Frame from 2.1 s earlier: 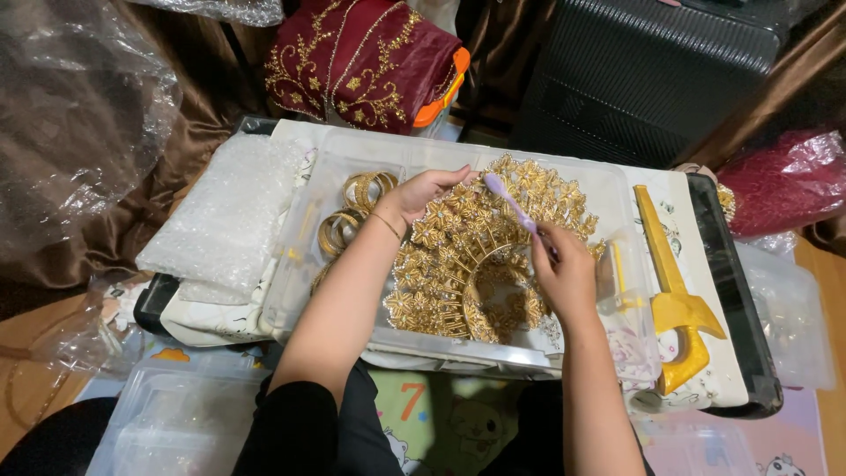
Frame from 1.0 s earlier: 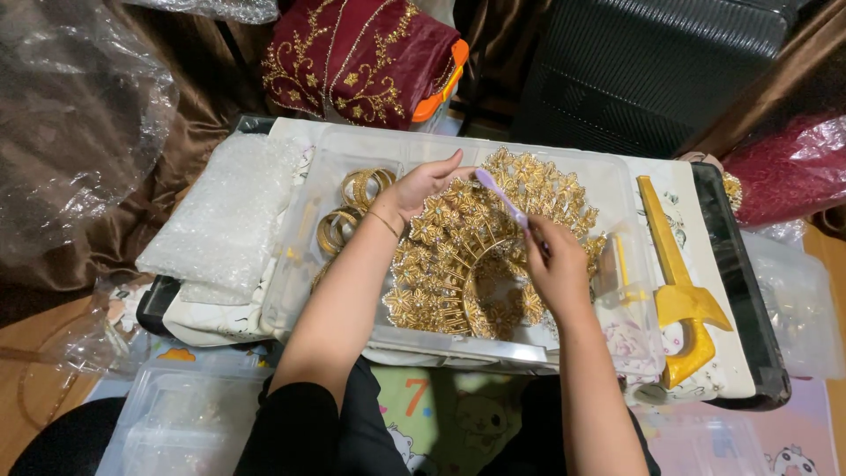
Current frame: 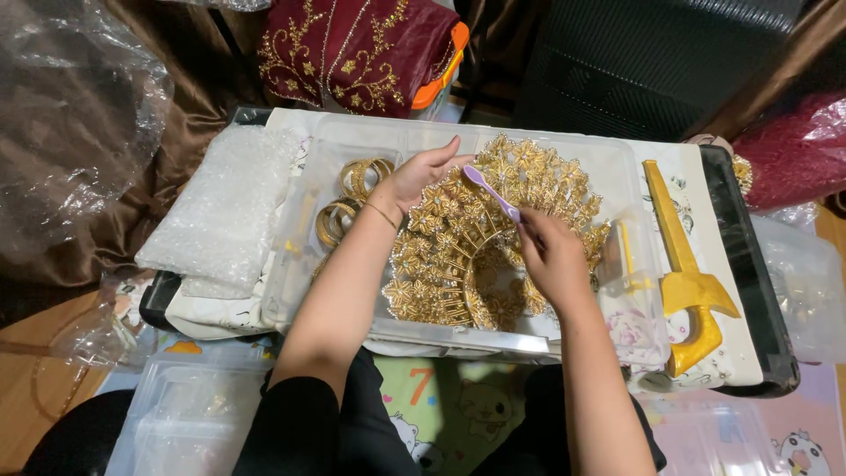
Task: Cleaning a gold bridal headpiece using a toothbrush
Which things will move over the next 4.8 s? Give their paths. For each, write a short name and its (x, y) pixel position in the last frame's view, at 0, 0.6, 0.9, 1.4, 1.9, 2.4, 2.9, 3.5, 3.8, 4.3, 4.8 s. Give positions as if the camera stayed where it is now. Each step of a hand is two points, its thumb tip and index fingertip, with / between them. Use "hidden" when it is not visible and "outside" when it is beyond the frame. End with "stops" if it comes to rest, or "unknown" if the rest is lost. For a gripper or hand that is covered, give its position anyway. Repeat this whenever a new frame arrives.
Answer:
purple toothbrush: (501, 200) (519, 200) (522, 209) (526, 184) (520, 184) (526, 195) (533, 197) (526, 211) (526, 220) (527, 229) (528, 221)
left hand: (455, 139)/(475, 178) (456, 138)/(476, 179) (454, 138)/(477, 163) (454, 143)/(479, 157) (453, 145)/(476, 161) (451, 148)/(473, 174) (450, 146)/(473, 160) (452, 144)/(473, 165) (449, 142)/(471, 161) (448, 144)/(468, 159) (447, 142)/(468, 154)
right hand: (527, 228)/(522, 210) (542, 230)/(541, 216) (548, 235)/(548, 223) (547, 221)/(541, 202) (542, 221)/(537, 201) (548, 228)/(541, 213) (548, 231)/(545, 218) (545, 241)/(543, 226) (545, 248)/(542, 233) stops

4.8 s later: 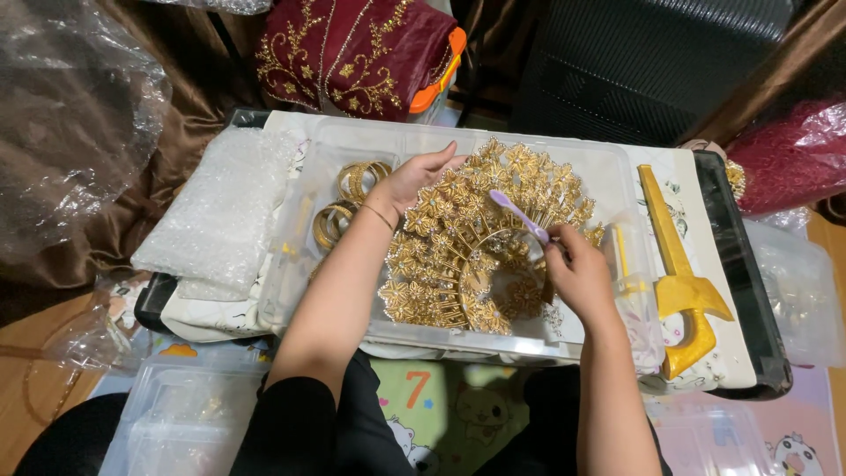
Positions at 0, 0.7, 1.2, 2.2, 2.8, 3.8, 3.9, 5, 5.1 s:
purple toothbrush: (527, 222) (532, 234) (542, 220) (532, 236) (524, 219) (518, 225) (513, 226) (505, 230) (508, 222)
right hand: (548, 252)/(545, 237) (558, 259)/(553, 246) (563, 250)/(558, 237) (543, 263)/(535, 253) (534, 253)/(528, 245) (530, 256)/(521, 249) (531, 257)/(519, 249) (528, 254)/(512, 241) (526, 255)/(512, 242)

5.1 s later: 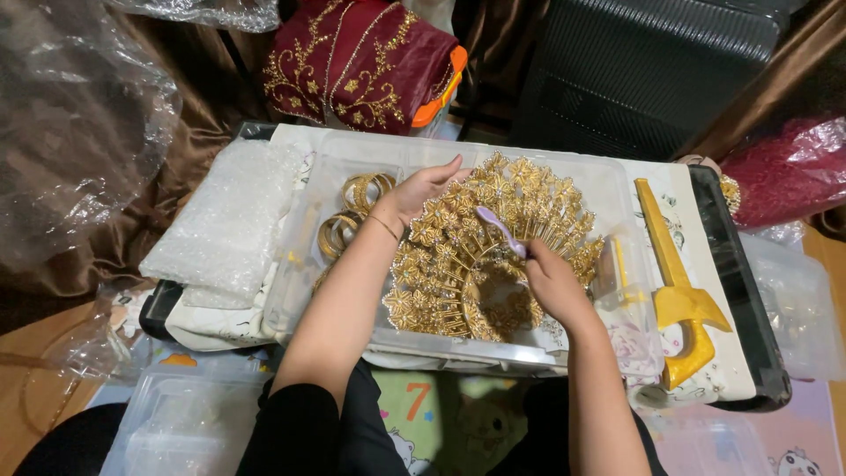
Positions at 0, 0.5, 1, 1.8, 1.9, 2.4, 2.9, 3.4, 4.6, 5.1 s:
purple toothbrush: (508, 235) (516, 238) (519, 244) (524, 190) (521, 192) (529, 205) (524, 214) (529, 223) (535, 249) (538, 239)
right hand: (526, 266)/(512, 254) (534, 266)/(520, 258) (550, 265)/(542, 260) (536, 228)/(528, 217) (534, 228)/(526, 218) (541, 238)/(534, 232) (536, 249)/(530, 241) (535, 261)/(532, 257) (559, 280)/(553, 275) (553, 271)/(548, 265)

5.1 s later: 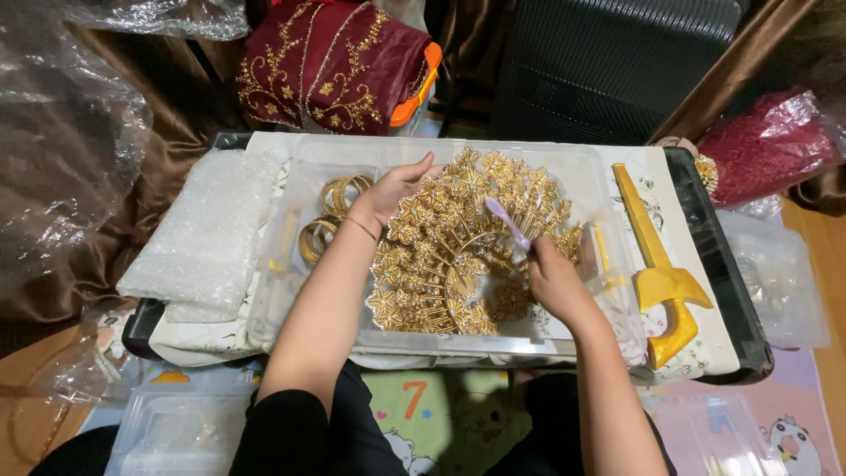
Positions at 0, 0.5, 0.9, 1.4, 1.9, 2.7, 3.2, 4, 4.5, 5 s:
purple toothbrush: (516, 230) (534, 259) (539, 252) (545, 246) (545, 244) (547, 245) (544, 243) (541, 245) (542, 263) (531, 224)
gold fan-shaped bridal headpiece: (465, 230) (467, 230) (472, 226) (488, 218) (497, 215) (503, 214) (494, 212) (481, 212) (481, 217) (480, 220)
left hand: (423, 154)/(445, 164) (427, 156)/(448, 166) (440, 174)/(452, 167) (437, 183)/(448, 164) (444, 152)/(443, 182) (436, 143)/(440, 155) (502, 265)/(497, 255) (479, 220)/(482, 235) (474, 223)/(483, 234) (477, 232)/(484, 236)
right hand: (532, 261)/(527, 255) (516, 240)/(512, 245) (521, 225)/(518, 237) (523, 222)/(530, 242) (522, 221)/(530, 237) (523, 222)/(529, 236) (513, 221)/(521, 234) (506, 223)/(515, 240) (509, 263)/(511, 258) (540, 240)/(539, 230)

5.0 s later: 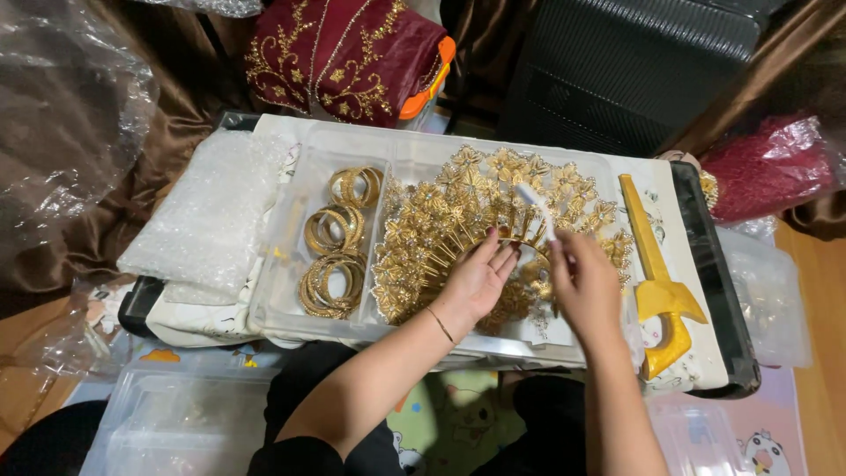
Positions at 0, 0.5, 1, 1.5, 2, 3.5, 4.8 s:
purple toothbrush: (549, 227) (533, 237) (536, 243) (541, 244) (543, 253) (564, 220) (541, 203)
right hand: (557, 244)/(556, 234) (535, 263)/(537, 249) (538, 267)/(539, 256) (544, 263)/(543, 255) (553, 268)/(556, 261) (577, 239)/(576, 227) (559, 216)/(559, 218)

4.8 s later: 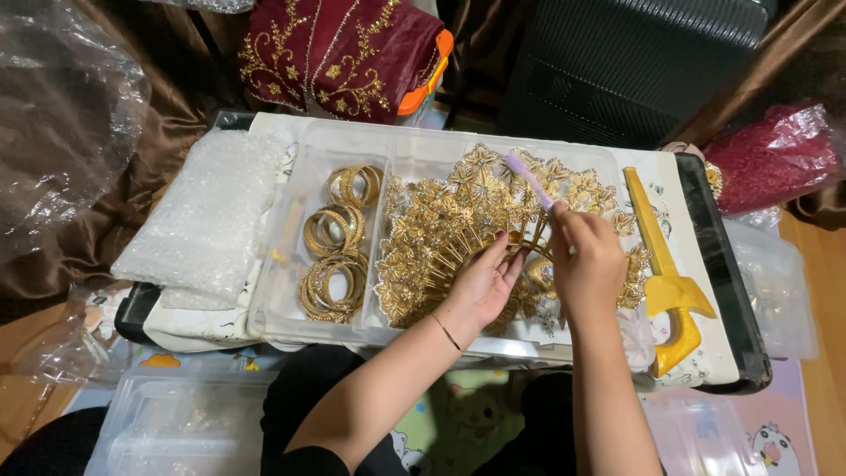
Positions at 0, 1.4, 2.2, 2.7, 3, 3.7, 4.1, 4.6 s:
purple toothbrush: (545, 198) (582, 215) (568, 241) (575, 245) (581, 244) (589, 232) (577, 219) (577, 213)
right hand: (563, 211)/(562, 213) (592, 241)/(595, 232) (589, 263)/(592, 247) (601, 272)/(600, 250) (605, 270)/(606, 251) (602, 257)/(608, 248) (591, 244)/(594, 238) (588, 236)/(589, 231)

